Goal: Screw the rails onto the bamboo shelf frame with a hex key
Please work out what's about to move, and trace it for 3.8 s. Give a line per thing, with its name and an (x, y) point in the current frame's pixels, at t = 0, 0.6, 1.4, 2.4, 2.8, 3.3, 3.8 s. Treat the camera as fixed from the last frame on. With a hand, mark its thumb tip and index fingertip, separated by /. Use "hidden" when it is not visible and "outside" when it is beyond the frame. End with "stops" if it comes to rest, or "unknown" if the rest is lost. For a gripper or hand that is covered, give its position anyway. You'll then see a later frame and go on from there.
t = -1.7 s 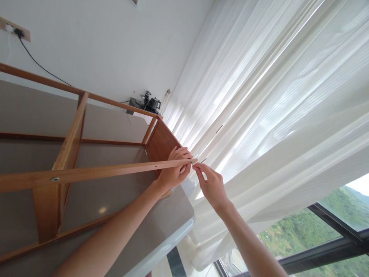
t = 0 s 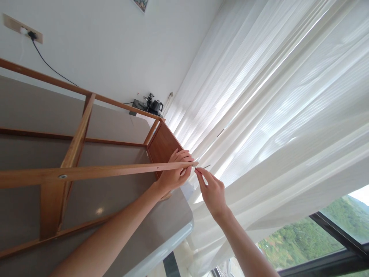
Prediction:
small metal hex key: (204, 168) (201, 164) (195, 169) (202, 164) (202, 164) stops
right hand: (199, 175)/(195, 172) (199, 175)/(190, 167) (195, 171)/(193, 172) (199, 173)/(193, 170) (198, 173)/(192, 169) stops

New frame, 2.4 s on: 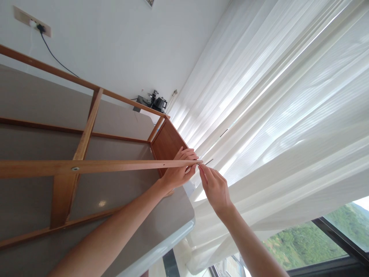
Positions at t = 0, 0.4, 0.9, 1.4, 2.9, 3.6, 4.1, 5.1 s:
small metal hex key: (208, 162) (207, 163) (204, 164) (205, 165) (199, 166) stops

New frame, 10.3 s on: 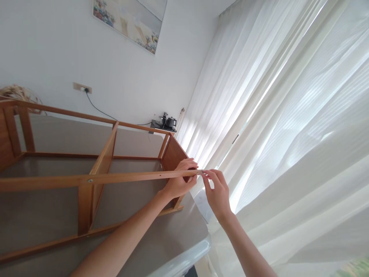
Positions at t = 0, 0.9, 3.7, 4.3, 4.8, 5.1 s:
small metal hex key: (204, 173) (201, 173) hidden (182, 215) (181, 214) (179, 214)
left hand: (197, 175)/(199, 169) (197, 177)/(200, 171) (88, 267)/(98, 260) (183, 218)/(179, 218) (181, 211)/(176, 213) (170, 211)/(166, 209)
right hand: (205, 176)/(202, 172) (209, 180)/(200, 178) (166, 226)/(161, 224) (186, 219)/(179, 215) (181, 216)/(180, 223) (178, 215)/(180, 222)

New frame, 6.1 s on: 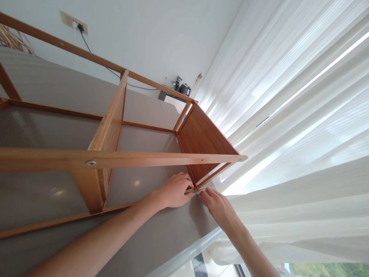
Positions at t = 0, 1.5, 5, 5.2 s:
left hand: (193, 193)/(194, 191) (197, 182)/(193, 186) (192, 189)/(194, 181) (193, 189)/(194, 180)
right hand: (203, 196)/(204, 203) (204, 201)/(196, 194) unknown

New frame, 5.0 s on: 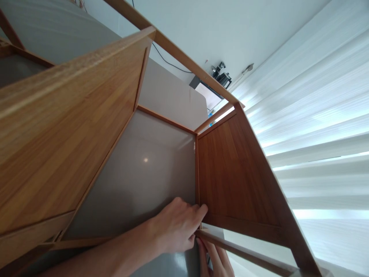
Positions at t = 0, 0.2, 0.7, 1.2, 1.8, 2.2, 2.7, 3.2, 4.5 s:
small metal hex key: hidden hidden (201, 245) (202, 249) (212, 257) (205, 250) (201, 248) (201, 253) (200, 247)
left hand: (192, 233)/(199, 220) (194, 235)/(199, 219) (197, 243)/(197, 218) stops

